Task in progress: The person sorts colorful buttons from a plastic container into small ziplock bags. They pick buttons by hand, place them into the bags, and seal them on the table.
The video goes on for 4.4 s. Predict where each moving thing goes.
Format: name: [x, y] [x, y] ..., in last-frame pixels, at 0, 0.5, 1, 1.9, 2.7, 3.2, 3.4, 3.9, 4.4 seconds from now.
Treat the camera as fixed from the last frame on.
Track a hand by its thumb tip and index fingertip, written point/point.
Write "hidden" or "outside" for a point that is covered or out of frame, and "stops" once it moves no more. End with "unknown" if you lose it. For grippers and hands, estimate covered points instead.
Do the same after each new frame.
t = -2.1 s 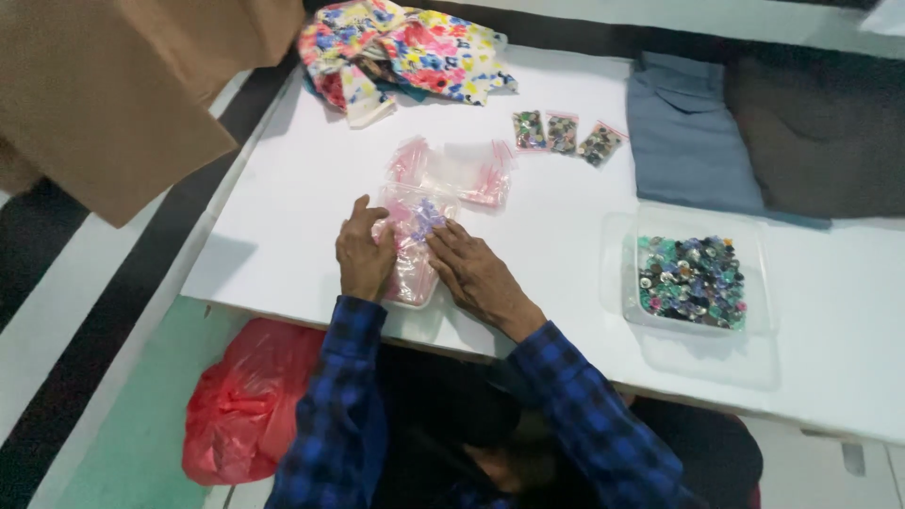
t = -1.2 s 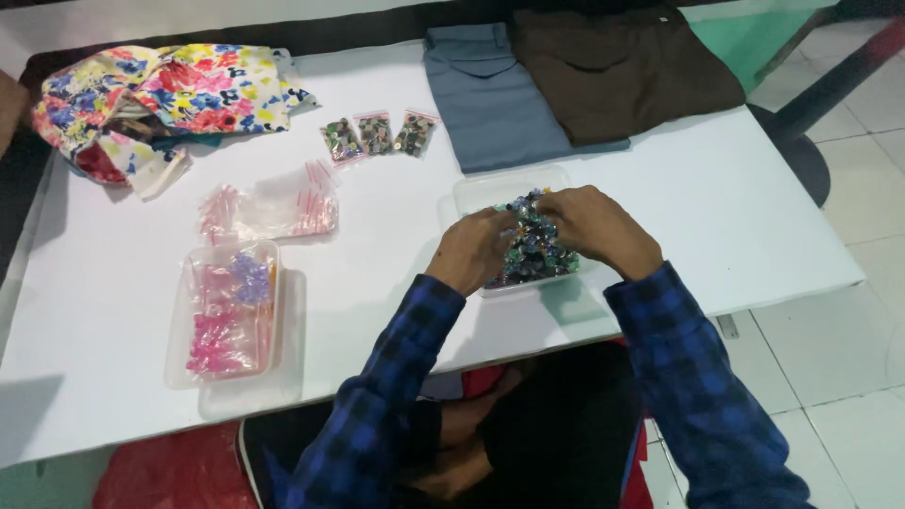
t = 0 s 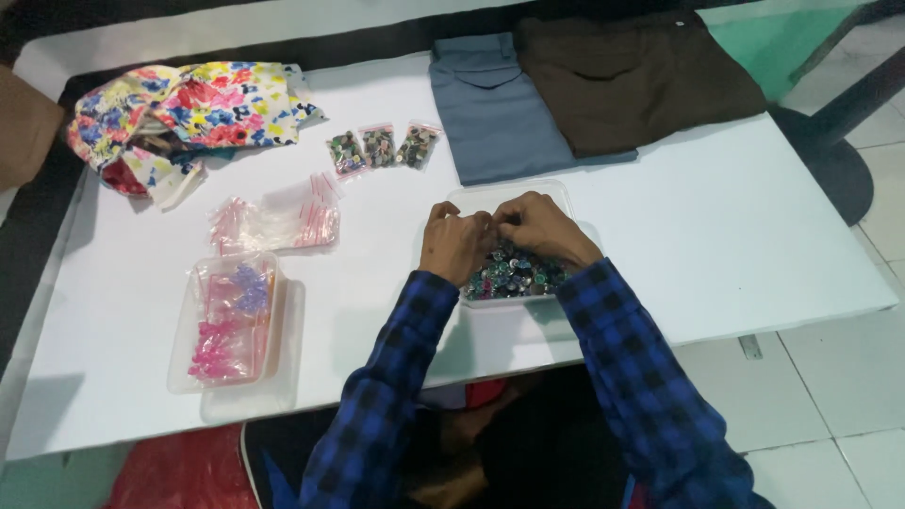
left hand: [486, 240]/[486, 228] [487, 228]/[488, 222] [469, 217]/[469, 209] [482, 238]/[486, 241] [480, 233]/[485, 220] [475, 234]/[480, 236] [473, 233]/[478, 235] [468, 240]/[479, 228] [463, 226]/[471, 226]
right hand: [497, 230]/[491, 232] [505, 236]/[499, 233] [509, 241]/[501, 238] [522, 233]/[519, 230] [502, 211]/[496, 198] [499, 226]/[499, 216] [501, 232]/[500, 227] [498, 233]/[497, 230] [496, 230]/[498, 234]

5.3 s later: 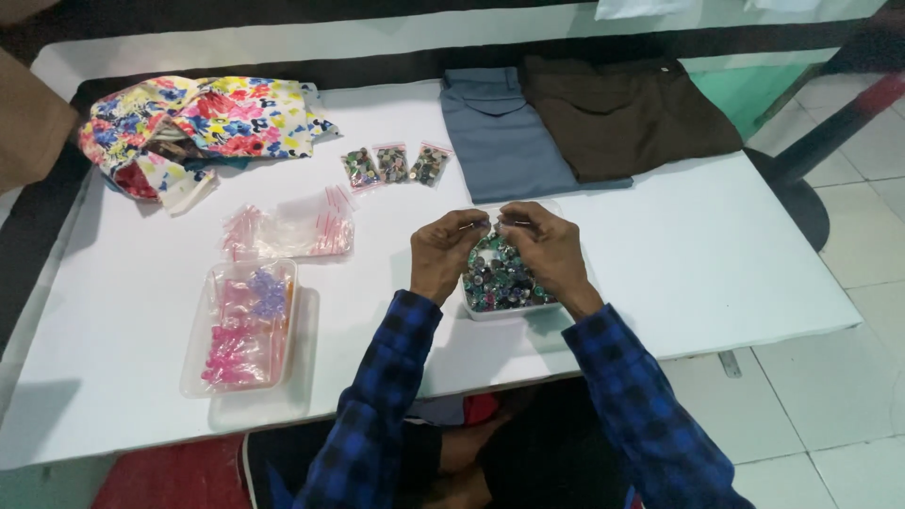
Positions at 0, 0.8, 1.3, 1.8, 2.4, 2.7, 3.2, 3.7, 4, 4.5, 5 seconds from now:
bunch of lavender buttons: [492, 223] [465, 231] [410, 294] [409, 302] [411, 301] [405, 301] stops
left hand: [487, 234]/[484, 214] [459, 241]/[452, 223] [396, 306]/[396, 298] [398, 312]/[391, 293] [399, 316]/[395, 292] [397, 308]/[387, 286] [478, 268]/[487, 247] [485, 251]/[501, 234] [505, 245]/[509, 248] [478, 245]/[479, 242] [499, 242]/[499, 248]
right hand: [501, 232]/[501, 209] [465, 243]/[461, 216] [402, 302]/[402, 285] [407, 310]/[412, 279] [409, 310]/[412, 285] [404, 317]/[404, 294] [513, 255]/[502, 255] [533, 224]/[522, 218] [553, 238]/[547, 241] [526, 246]/[527, 248] [543, 270]/[546, 269]

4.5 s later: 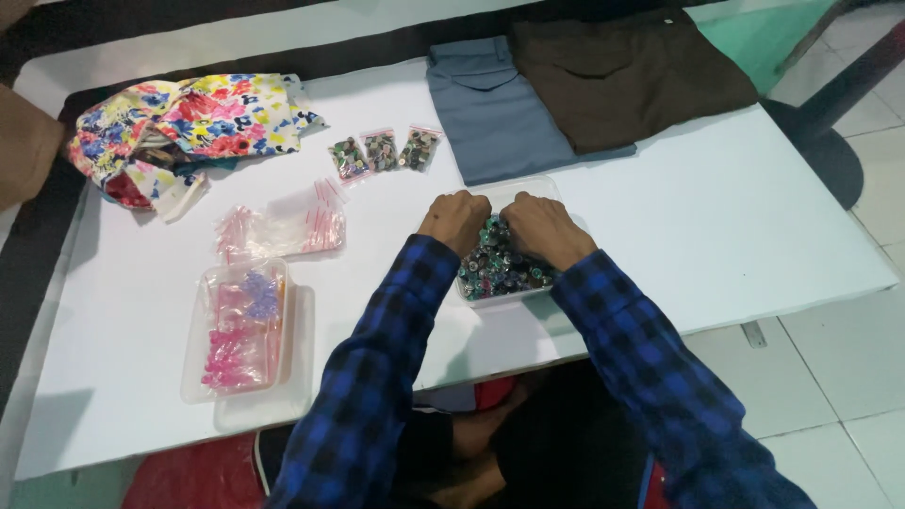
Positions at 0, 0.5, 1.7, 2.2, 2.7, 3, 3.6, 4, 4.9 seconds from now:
left hand: [470, 226]/[471, 222] [492, 220]/[493, 227] [475, 227]/[478, 217] [477, 217]/[484, 212] [476, 222]/[489, 216] [482, 215]/[480, 208] [473, 215]/[480, 210] [472, 217]/[482, 211] [477, 199]/[469, 195]
right hand: [518, 223]/[520, 225] [534, 247]/[539, 246] [510, 241]/[501, 247] [513, 236]/[507, 226] [519, 219]/[513, 210] [497, 232]/[495, 221] [517, 237]/[514, 229] [511, 225]/[509, 214] [483, 202]/[476, 197]

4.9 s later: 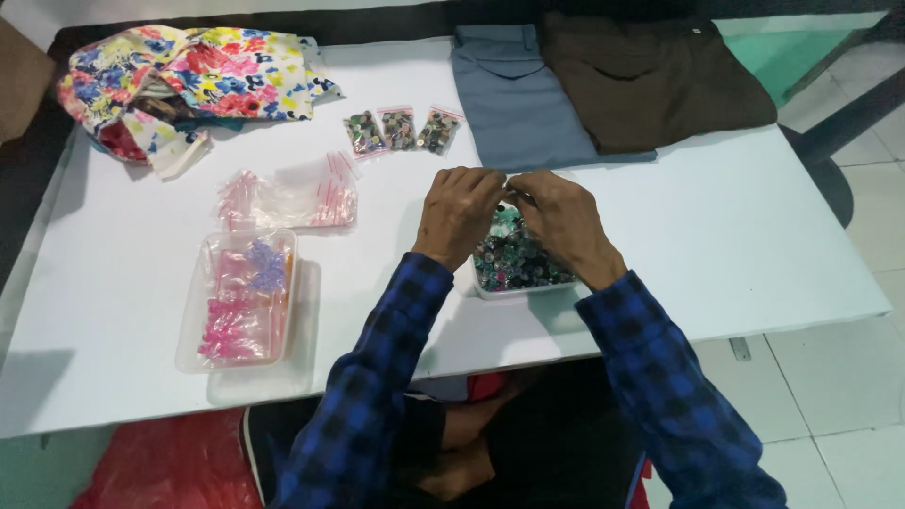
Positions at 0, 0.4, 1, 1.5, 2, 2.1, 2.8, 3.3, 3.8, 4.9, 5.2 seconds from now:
bunch of lavender buttons: [505, 185] [403, 249] [398, 294] [409, 294] [412, 294] [412, 294] [405, 291] stops
left hand: [508, 190]/[501, 186] [398, 249]/[392, 243] [399, 300]/[395, 287] [398, 303]/[385, 277] [399, 304]/[394, 276] [399, 303]/[394, 277] [461, 275]/[463, 269] [496, 245]/[514, 221] [494, 228]/[509, 216] [483, 204]/[505, 185] [487, 205]/[509, 192]
right hand: [514, 194]/[506, 188] [411, 257]/[410, 252] [405, 302]/[406, 292] [416, 302]/[426, 269] [416, 302]/[422, 271] [417, 302]/[422, 271] [510, 255]/[509, 245] [554, 208]/[546, 209] [525, 188]/[509, 196] [525, 199]/[509, 199] [517, 221]/[514, 218]

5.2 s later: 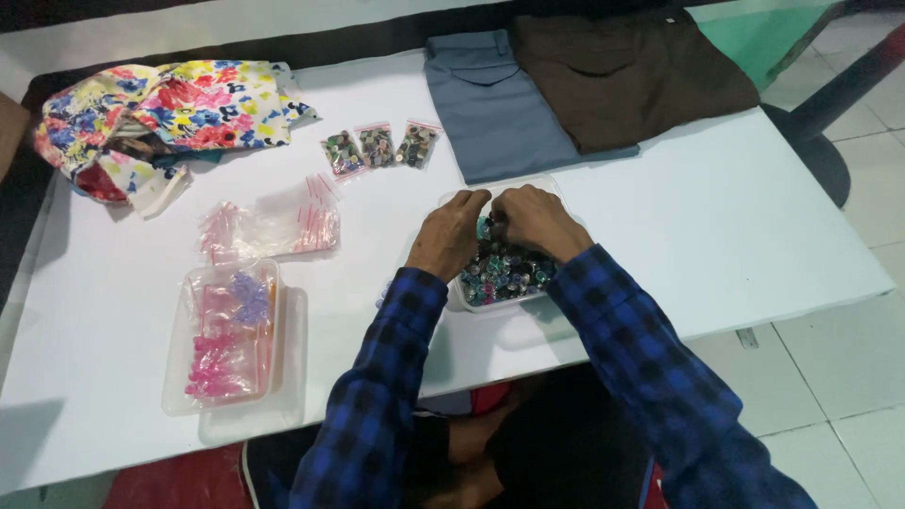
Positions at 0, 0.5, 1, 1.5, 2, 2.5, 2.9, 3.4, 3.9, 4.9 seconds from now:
bunch of lavender buttons: hidden hidden hidden hidden hidden hidden [438, 222] [375, 318] [381, 320] hidden
left hand: [468, 214]/[489, 199] [463, 219]/[466, 201] [457, 204]/[466, 199] [460, 226]/[466, 224] [475, 227]/[476, 228] [468, 216]/[474, 210] [438, 226]/[435, 213] [376, 319]/[373, 311] [389, 319]/[373, 297] [340, 277]/[307, 238]
right hand: [501, 227]/[499, 224] [474, 241]/[473, 240] [471, 239]/[478, 235] [503, 217]/[492, 211] [509, 231]/[511, 224] [495, 215]/[485, 196] [452, 224]/[448, 213] [391, 326]/[393, 321] [389, 325]/[398, 299] [342, 214]/[308, 182]

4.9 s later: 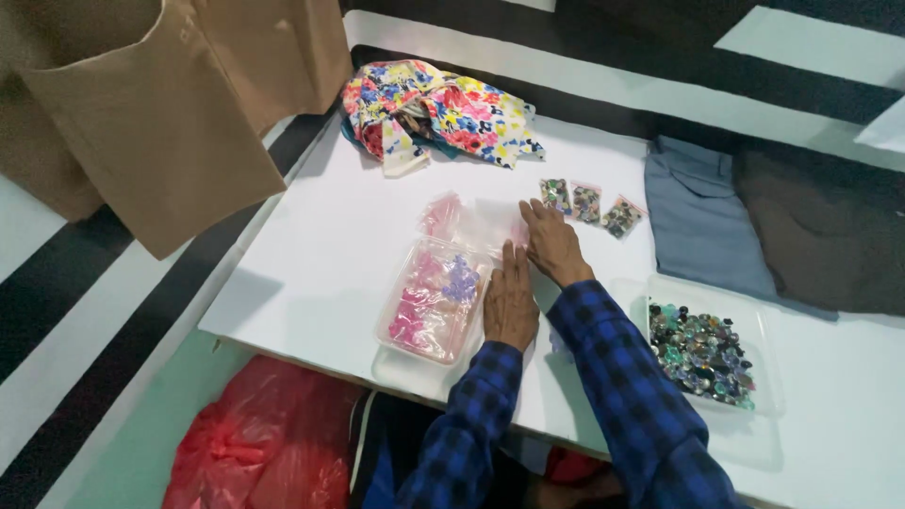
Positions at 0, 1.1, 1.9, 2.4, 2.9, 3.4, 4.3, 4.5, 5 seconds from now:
small clear ziplock bag: [502, 223] [514, 227] [554, 233] [595, 264] [635, 304] [650, 334] [665, 338] [671, 353] [661, 365]
left hand: [525, 294]/[520, 251] [535, 293]/[527, 249] [549, 269]/[525, 241] [595, 274]/[587, 265] [637, 306]/[579, 278] [661, 326]/[665, 328] [656, 335]/[670, 324] [638, 346]/[675, 346] [643, 379]/[639, 372]
right hand: [535, 242]/[522, 204] [533, 223]/[531, 221] [587, 235]/[566, 221] [627, 273]/[617, 264] [662, 314]/[662, 316] [668, 338]/[656, 324] [692, 355]/[678, 351] [695, 370]/[679, 368] [689, 385]/[676, 383]

